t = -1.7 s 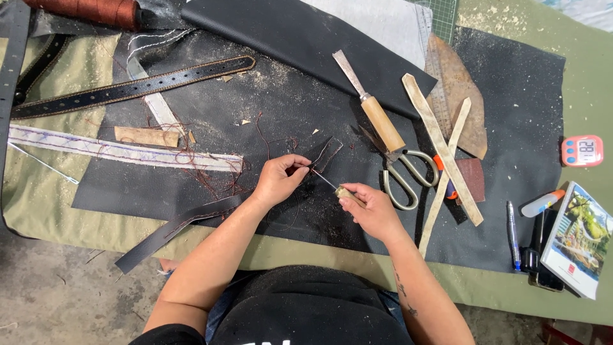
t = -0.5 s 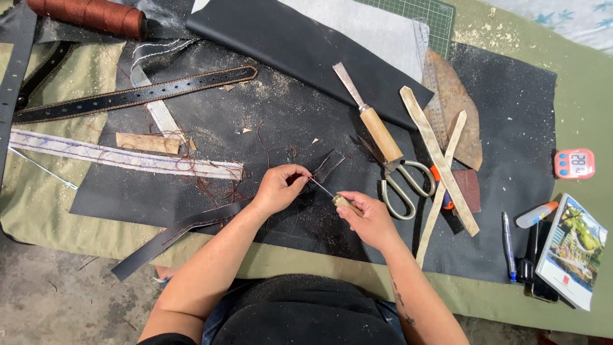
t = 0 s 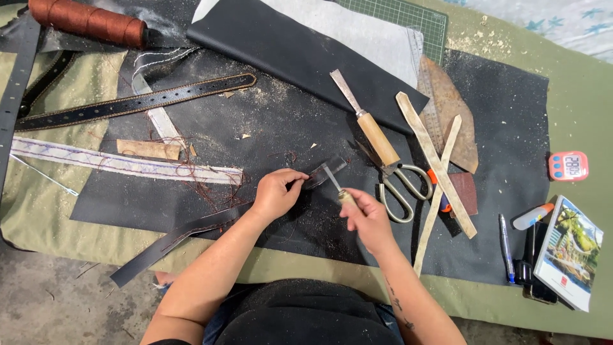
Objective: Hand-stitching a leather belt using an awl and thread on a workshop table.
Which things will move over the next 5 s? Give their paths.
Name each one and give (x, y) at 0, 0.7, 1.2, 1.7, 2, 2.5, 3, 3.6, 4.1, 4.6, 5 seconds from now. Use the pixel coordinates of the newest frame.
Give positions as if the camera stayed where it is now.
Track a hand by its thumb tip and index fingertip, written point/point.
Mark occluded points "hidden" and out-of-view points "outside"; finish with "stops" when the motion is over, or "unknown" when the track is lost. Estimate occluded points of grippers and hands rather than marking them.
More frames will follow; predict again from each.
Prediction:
wooden-handled stitching awl: (343, 196) (354, 245) (345, 280) stops
black leather strip with red stitching: (233, 214) (233, 219) (243, 222) (244, 222) (265, 205) (251, 214) (242, 218) (256, 214) (248, 225) stops
reddish-brown stitching thread: (228, 196) (228, 196) (228, 196) (295, 179) (297, 166) (296, 165) (324, 180) (287, 165) (297, 176) (310, 177) (309, 179)
left hand: (300, 180)/(307, 177) (304, 181)/(307, 173) (315, 185)/(316, 180) (308, 168)/(311, 172) (278, 149)/(279, 154) (320, 176)/(318, 170) (300, 167)/(300, 166) (322, 185)/(324, 182) (321, 172)/(325, 178) (305, 165)/(309, 168) (318, 176)/(321, 185)
right hand: (346, 203)/(343, 190) (351, 219)/(359, 199) (322, 189)/(318, 188) (326, 175)/(319, 174) (336, 174)/(334, 176) (330, 178)/(323, 179) (346, 196)/(338, 201) (335, 180)/(332, 173) (334, 181)/(334, 181) (341, 179)/(340, 179) (339, 179)/(337, 181)

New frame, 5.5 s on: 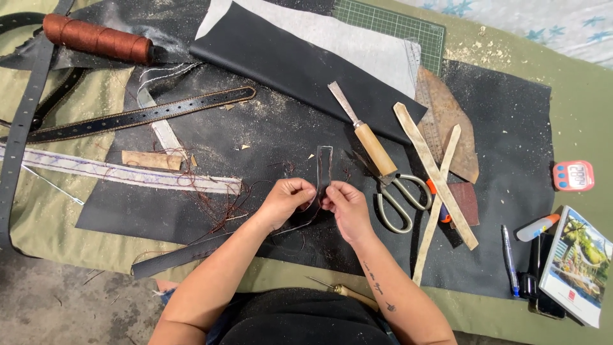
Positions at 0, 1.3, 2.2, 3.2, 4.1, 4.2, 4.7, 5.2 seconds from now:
black leather strip with red stitching: (243, 231) (239, 230) (241, 226) (249, 233) (257, 230) (258, 228) (261, 231) (227, 230)
reddish-brown stitching thread: (305, 194) (313, 204) (297, 171) (287, 174) (274, 189) (275, 187) (265, 193) (236, 204)
left hand: (314, 187)/(315, 191) (308, 173)/(306, 173) (295, 170)/(291, 168) (314, 190)/(315, 187) (338, 195)/(337, 197) (335, 192)/(332, 197) (330, 193)/(328, 193) (285, 169)/(288, 170)
right hand: (329, 187)/(325, 189) (317, 206)/(318, 217) (324, 201)/(323, 209) (322, 201)/(322, 210) (330, 199)/(328, 203) (331, 200)/(329, 200) (336, 194)/(334, 201) (334, 282)/(341, 269)

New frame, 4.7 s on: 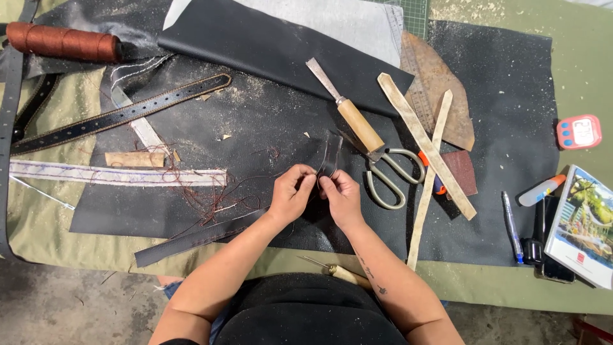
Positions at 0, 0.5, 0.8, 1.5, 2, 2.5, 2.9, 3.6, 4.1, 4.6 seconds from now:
wooden-handled stitching awl: (336, 271) (336, 271) (338, 273) (343, 235) (338, 206) (333, 201) (331, 198) stops
black leather strip with red stitching: (249, 220) (216, 222) (219, 223) (240, 217) stops
reddish-brown stitching thread: (259, 182) (234, 196) stops
left hand: (314, 176)/(313, 176) (268, 156)/(272, 156) (281, 169)/(285, 163) (307, 181)/(308, 174) (304, 180)/(303, 173) (302, 176)/(304, 174) (299, 175)/(300, 171) stops
right hand: (323, 176)/(321, 183) (326, 264)/(334, 251) (336, 279)/(335, 270) (344, 245)/(334, 224) (336, 214)/(335, 194) (331, 208)/(331, 190) (330, 203)/(332, 191) (325, 204)/(325, 186) stops

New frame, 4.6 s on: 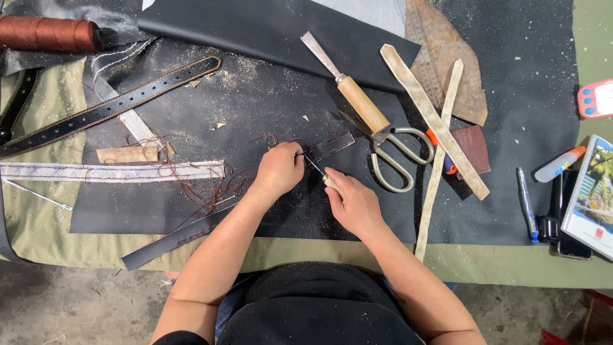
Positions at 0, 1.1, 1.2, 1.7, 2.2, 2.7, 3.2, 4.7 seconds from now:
wooden-handled stitching awl: (329, 181) (329, 184) (328, 183) (330, 183) (329, 181) (326, 181) (322, 178) (311, 169)
left hand: (299, 157)/(301, 155) (303, 153)/(304, 155) (302, 153)/(305, 155) (298, 153)/(303, 152) (301, 155)/(303, 154) (305, 156)/(303, 155) (302, 156)/(301, 156) (290, 146)/(294, 149)
right hand: (327, 189)/(326, 171) (327, 191)/(322, 172) (327, 191)/(322, 172) (328, 189)/(324, 171) (327, 189)/(322, 171) (325, 188)/(319, 172) (324, 186)/(316, 169) (315, 180)/(305, 163)

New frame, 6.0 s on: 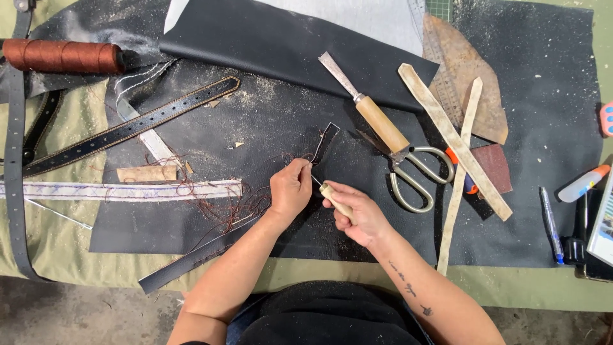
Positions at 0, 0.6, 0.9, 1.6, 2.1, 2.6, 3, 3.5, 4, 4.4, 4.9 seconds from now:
black leather strip with red stitching: (249, 225) (236, 223) (239, 224) (248, 220) (246, 224) (247, 223) (239, 228) (240, 226) (243, 226) stops
reddish-brown stitching thread: (249, 204) (279, 155) (307, 174) (268, 158) (161, 177) (178, 207) (205, 205) (207, 201) (207, 203) stops
left hand: (307, 165)/(310, 169) (283, 149)/(287, 140) (311, 176)/(323, 157) (255, 152)/(258, 149) (145, 182)/(147, 178) (212, 197)/(219, 175) (310, 172)/(316, 165) (306, 162)/(313, 163) (306, 170)/(308, 168) (322, 182)/(318, 168) (316, 179)/(318, 179)
right hand: (332, 195)/(325, 181) (335, 205)/(330, 184) (340, 208)/(337, 191) (338, 204)/(336, 189) (337, 205)/(335, 189) (337, 203)/(337, 186) (339, 202)/(337, 186) (337, 203)/(336, 187) (337, 202)/(337, 187) (337, 201)/(338, 185) (333, 207)/(332, 186)

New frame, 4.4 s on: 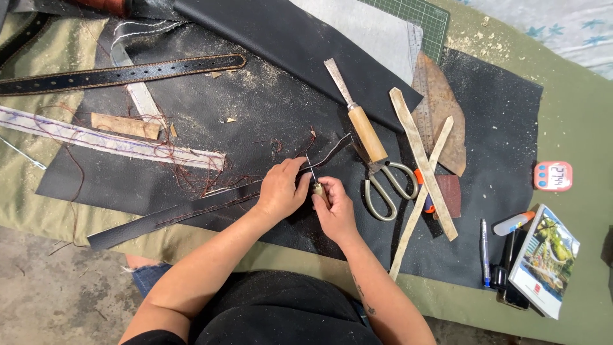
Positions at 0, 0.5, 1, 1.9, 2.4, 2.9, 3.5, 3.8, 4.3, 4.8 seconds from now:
reddish-brown stitching thread: (192, 169) (192, 169) (192, 169) (282, 164) (282, 163) (281, 162) (196, 177) stops
left hand: (306, 174)/(304, 161) (300, 171)/(301, 172) (296, 169)/(298, 173) (297, 164)/(300, 165) (296, 166)/(297, 168) (294, 163)/(297, 165) (297, 168)/(299, 158) (300, 175)/(300, 164) (300, 173)/(301, 170) (299, 173)/(300, 170)
right hand: (315, 196)/(319, 182) (311, 200)/(314, 180) (309, 204)/(311, 185) stops

